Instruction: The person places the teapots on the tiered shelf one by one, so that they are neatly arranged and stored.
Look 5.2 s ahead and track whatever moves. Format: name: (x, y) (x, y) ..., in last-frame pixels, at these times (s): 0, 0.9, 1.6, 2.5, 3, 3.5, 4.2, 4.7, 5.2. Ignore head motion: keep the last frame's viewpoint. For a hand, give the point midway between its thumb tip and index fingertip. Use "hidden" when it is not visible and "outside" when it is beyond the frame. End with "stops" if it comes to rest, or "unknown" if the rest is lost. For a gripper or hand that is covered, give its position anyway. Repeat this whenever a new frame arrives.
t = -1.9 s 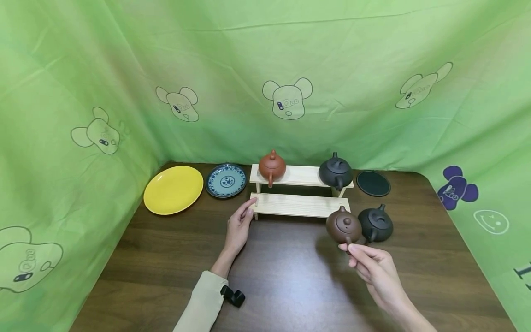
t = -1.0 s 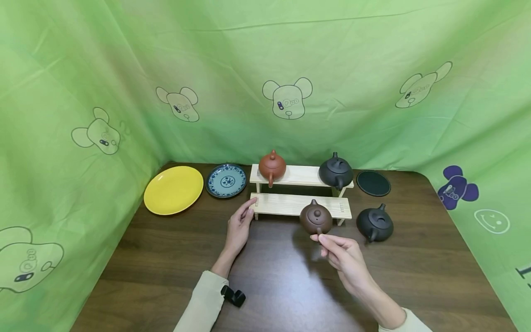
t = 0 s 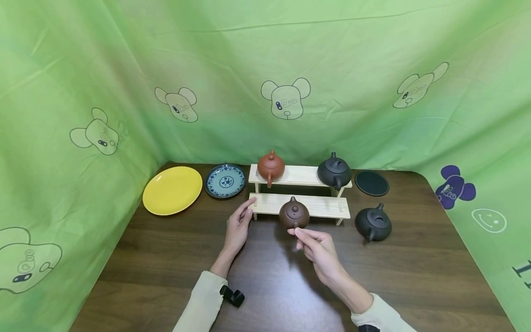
brown clay teapot: (294, 215) (282, 207) (276, 200) (275, 196) stops
right hand: (296, 234) (281, 223) (275, 215) (273, 210) (274, 210) (278, 213) (285, 216) (293, 222) (307, 229)

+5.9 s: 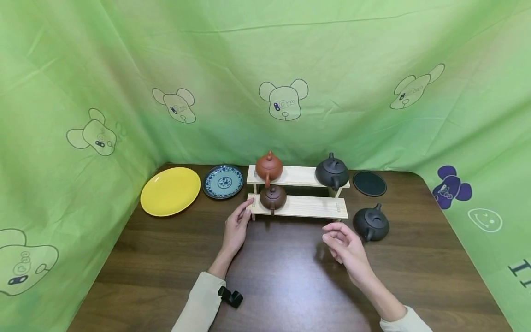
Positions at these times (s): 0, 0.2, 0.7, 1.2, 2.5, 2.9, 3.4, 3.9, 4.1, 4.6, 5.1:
right hand: (329, 236) (334, 238) (352, 242) (366, 248) (376, 246) (370, 242) (365, 239) (370, 240) (373, 240) stops

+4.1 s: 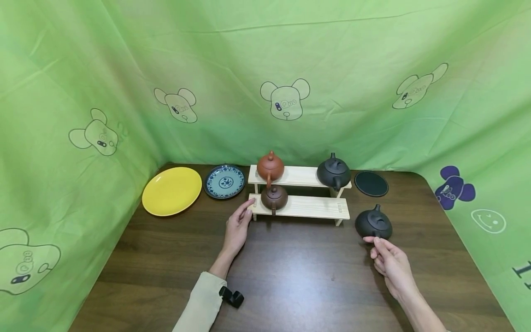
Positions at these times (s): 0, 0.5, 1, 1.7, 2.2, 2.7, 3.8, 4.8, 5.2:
black clay teapot: (373, 224) (374, 225) (374, 224) (372, 223) (369, 224) (359, 224) (343, 219) (333, 210) (329, 206)
right hand: (374, 241) (376, 242) (376, 241) (375, 244) (371, 247) (362, 248) (345, 241) (334, 231) (330, 226)

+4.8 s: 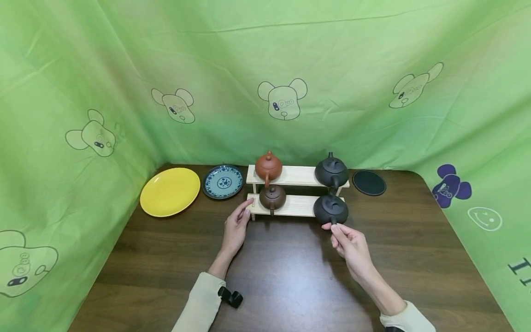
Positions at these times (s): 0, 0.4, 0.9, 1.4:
right hand: (332, 230) (328, 225) (326, 221) (325, 221)

